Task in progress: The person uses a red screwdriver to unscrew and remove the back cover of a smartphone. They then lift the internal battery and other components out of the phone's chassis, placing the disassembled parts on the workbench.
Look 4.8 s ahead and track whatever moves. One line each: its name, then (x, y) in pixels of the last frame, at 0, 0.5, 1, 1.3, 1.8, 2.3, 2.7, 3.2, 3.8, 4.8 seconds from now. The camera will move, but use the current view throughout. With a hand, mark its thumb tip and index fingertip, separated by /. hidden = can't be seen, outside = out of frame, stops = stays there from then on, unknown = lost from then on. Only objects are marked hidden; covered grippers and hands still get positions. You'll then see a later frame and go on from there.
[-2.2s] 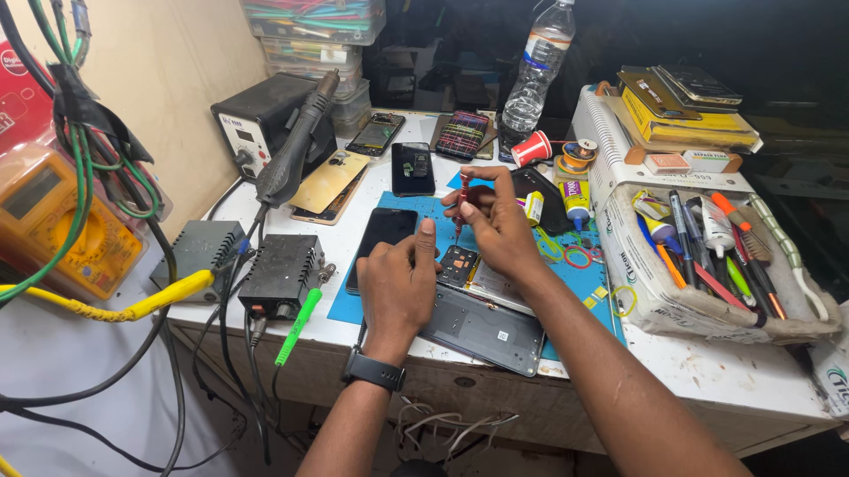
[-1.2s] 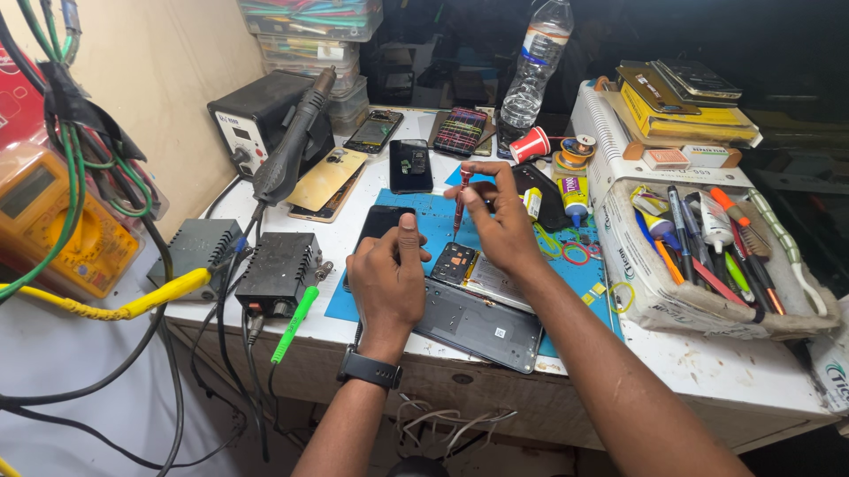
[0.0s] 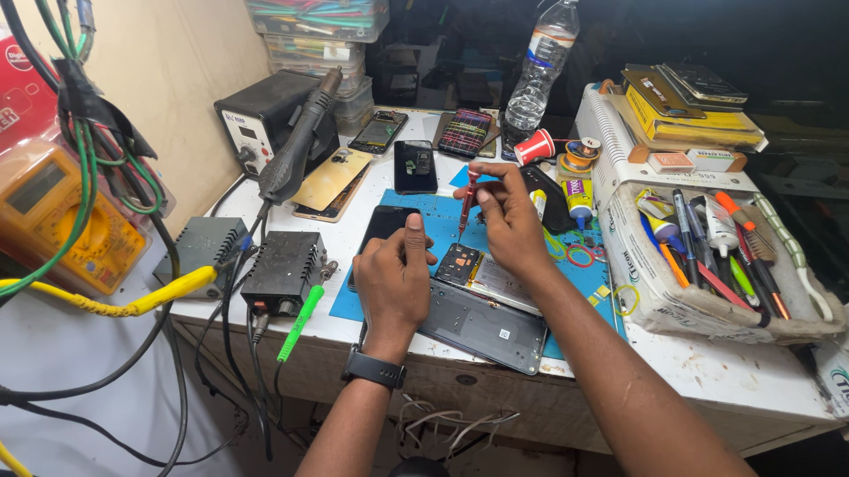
red screwdriver: (467, 204) (469, 205) (477, 197) (477, 213) (459, 238) (454, 234) (456, 257) (479, 270) (491, 284) (486, 274)
opened smartphone with exposed battery: (488, 278) (488, 278) (488, 278) (488, 278) (488, 278) (493, 285) (500, 291) (499, 289) (505, 287) (511, 292)
left hand: (421, 221)/(432, 255) (422, 220)/(431, 254) (421, 221)/(433, 257) (422, 220)/(433, 254) (417, 220)/(430, 255) (410, 219)/(425, 255) (407, 218)/(423, 248) (424, 222)/(430, 251) (449, 229)/(435, 249) (471, 257)/(444, 258)
right hand: (476, 194)/(472, 171) (483, 191)/(476, 173) (474, 198)/(495, 159) (463, 221)/(469, 211) (465, 247)/(460, 238) (467, 240)/(475, 226) (467, 268)/(466, 261) (490, 262)/(466, 256) (504, 263)/(470, 251) (497, 262)/(475, 249)

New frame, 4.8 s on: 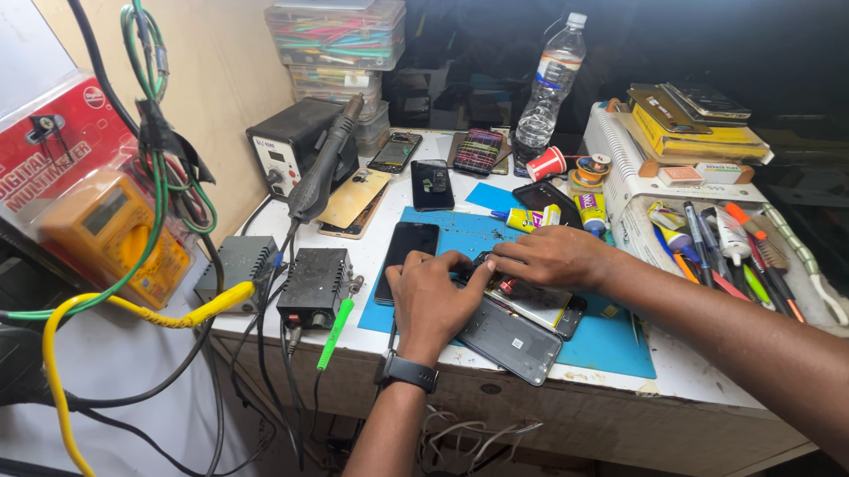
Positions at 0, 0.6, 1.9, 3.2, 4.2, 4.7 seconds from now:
red screwdriver: (507, 285) (496, 282) (528, 241) (519, 269) (520, 274) (566, 246)
black motherboard cover plate: (478, 264) (475, 246) (472, 249) (475, 312) (484, 315) (484, 315)
left hand: (494, 268)/(468, 269) (470, 257)/(462, 260) (461, 254)/(455, 260) (445, 250)/(453, 263) (459, 284)/(460, 313) (521, 377)/(535, 403)
right hand: (517, 273)/(496, 260) (507, 290)/(493, 280) (515, 246)/(516, 237) (517, 276)/(515, 265) (513, 285)/(518, 273) (554, 251)/(550, 242)

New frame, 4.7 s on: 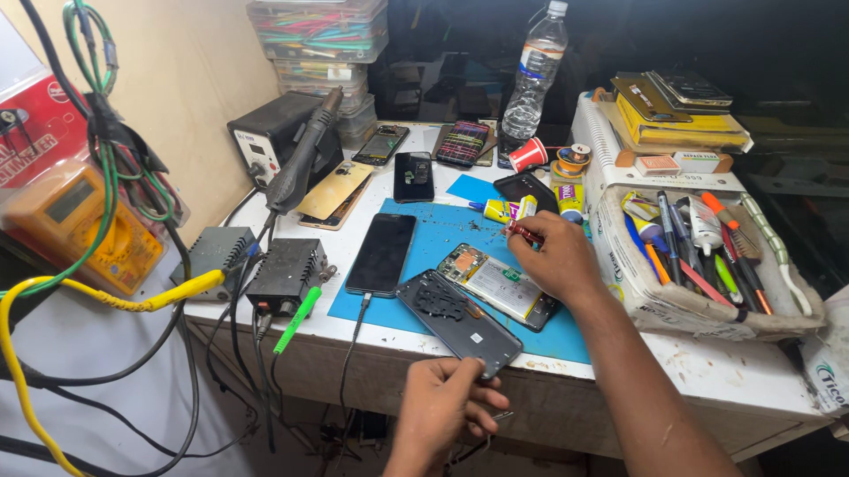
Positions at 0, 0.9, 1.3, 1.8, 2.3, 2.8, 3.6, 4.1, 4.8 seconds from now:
red screwdriver: (525, 233) (516, 254) (555, 216) (497, 168) (495, 165) (488, 190) (496, 188) stops
opened smartphone with exposed battery: (499, 286) (501, 278) (524, 236) (468, 197) (458, 179) (455, 198) stops
gray phone back cover: (460, 322) (431, 193) (433, 206) (453, 238) stops
black motherboard cover plate: (439, 299) (418, 182) (418, 196) (404, 198) (404, 198) (404, 198) (404, 198) hidden hidden
left hand: (477, 361)/(490, 386) (439, 213)/(450, 233) (446, 218)/(451, 243) (442, 162)/(491, 160) (430, 135)/(458, 142) (435, 148)/(462, 154) (446, 149)/(464, 152) (449, 150)/(465, 154) (454, 150)/(468, 154)
right hand: (513, 238)/(511, 229) (489, 303)/(519, 251) (528, 220)/(540, 209) (475, 176)/(479, 172) (480, 177)/(477, 182) (470, 206)/(464, 198) (477, 202)/(480, 206) (476, 202)/(482, 208) (478, 204)/(485, 211)

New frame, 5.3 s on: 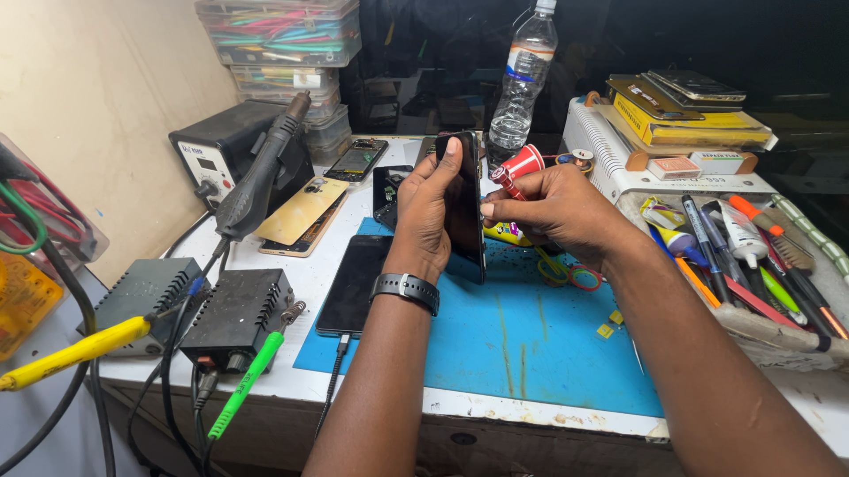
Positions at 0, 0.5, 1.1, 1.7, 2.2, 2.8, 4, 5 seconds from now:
red screwdriver: (513, 189) (548, 180) (536, 155) (534, 161) (534, 161) (531, 163) (532, 164) (525, 164)
left hand: (452, 143)/(471, 153) (416, 143)/(438, 146) (429, 140)/(439, 146) (424, 142)/(437, 155) (428, 144)/(437, 153) (428, 146)/(436, 154) (433, 147)/(441, 158) (428, 145)/(431, 152)
right hand: (487, 212)/(491, 220) (535, 140)/(510, 165) (505, 165)/(527, 151) (497, 174)/(521, 155) (496, 175)/(520, 156) (494, 175)/(519, 154) stops

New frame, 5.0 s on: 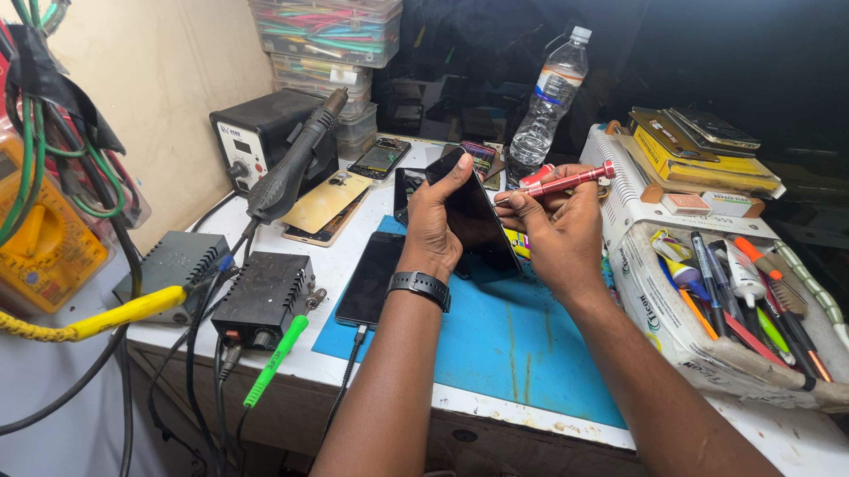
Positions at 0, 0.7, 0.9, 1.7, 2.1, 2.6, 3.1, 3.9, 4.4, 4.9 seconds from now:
red screwdriver: (554, 186) (562, 187) (565, 185) (581, 170) (536, 202) (536, 202) (521, 209) (519, 238) (542, 253) (542, 253)
opened smartphone with exposed battery: (475, 219) (478, 217) (480, 216) (481, 212) (467, 202) (466, 194) (448, 199) (445, 211) (479, 206) (506, 218)
left hand: (464, 156)/(465, 163) (468, 160)/(467, 166) (470, 157)/(469, 162) (458, 157)/(458, 158) (405, 168)/(440, 159) (398, 161)/(437, 155) (382, 167)/(426, 156) (404, 157)/(454, 162) (443, 144)/(497, 159) (509, 157)/(539, 184)
right hand: (519, 192)/(545, 176) (521, 194)/(549, 178) (522, 192)/(549, 178) (550, 182)/(538, 180) (506, 208)/(508, 224) (508, 212)/(507, 218) (489, 228)/(493, 227) (518, 249)/(516, 223) (528, 218)/(529, 209) (533, 192)/(530, 188)

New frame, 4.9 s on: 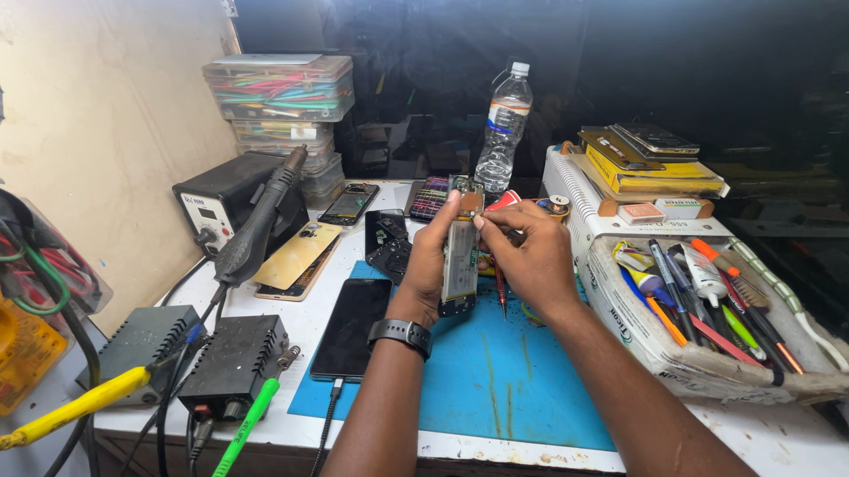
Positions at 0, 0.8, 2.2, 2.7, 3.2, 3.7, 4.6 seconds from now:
opened smartphone with exposed battery: (460, 249) (472, 233) (440, 241) (445, 246) (447, 248) (446, 244) (439, 246)
left hand: (453, 192)/(488, 212) (485, 214)/(473, 185) (405, 192)/(457, 203) (425, 192)/(460, 212) (426, 190)/(462, 206) (417, 192)/(457, 205) (396, 195)/(456, 200)
right hand: (480, 222)/(478, 218) (491, 225)/(483, 231) (449, 254)/(462, 239) (457, 252)/(461, 241) (463, 248)/(466, 238) (464, 245)/(469, 248) (476, 243)/(473, 248)

